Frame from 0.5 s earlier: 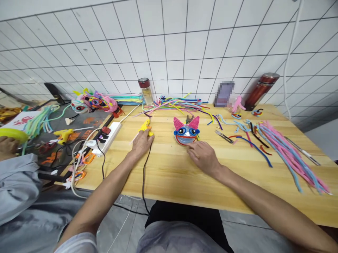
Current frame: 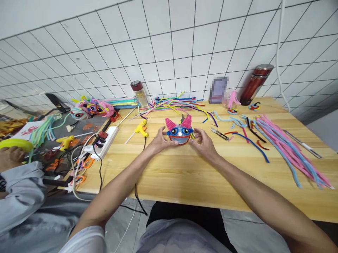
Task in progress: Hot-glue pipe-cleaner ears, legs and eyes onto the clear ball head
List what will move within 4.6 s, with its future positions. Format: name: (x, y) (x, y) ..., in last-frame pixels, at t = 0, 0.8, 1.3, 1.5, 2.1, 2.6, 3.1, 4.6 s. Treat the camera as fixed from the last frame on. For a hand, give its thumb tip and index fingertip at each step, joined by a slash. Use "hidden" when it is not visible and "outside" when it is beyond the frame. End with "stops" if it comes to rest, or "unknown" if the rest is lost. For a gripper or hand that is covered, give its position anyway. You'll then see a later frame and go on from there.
ball head with pink pipe-cleaner ears and blue eyes: (179, 131) (183, 134) (180, 134) (180, 133) (181, 134) (182, 124) stops
left hand: (177, 141)/(166, 126) (186, 147)/(180, 132) (185, 146)/(179, 132) (185, 146)/(178, 131) (186, 146)/(180, 131) (186, 134)/(183, 122) (186, 131)/(180, 120) (186, 133)/(177, 121)
right hand: (189, 139)/(192, 129) (187, 145)/(191, 130) (192, 141)/(190, 129) (190, 144)/(187, 129) (186, 146)/(190, 126) (187, 135)/(187, 122) (184, 133)/(191, 117) (186, 132)/(188, 120)

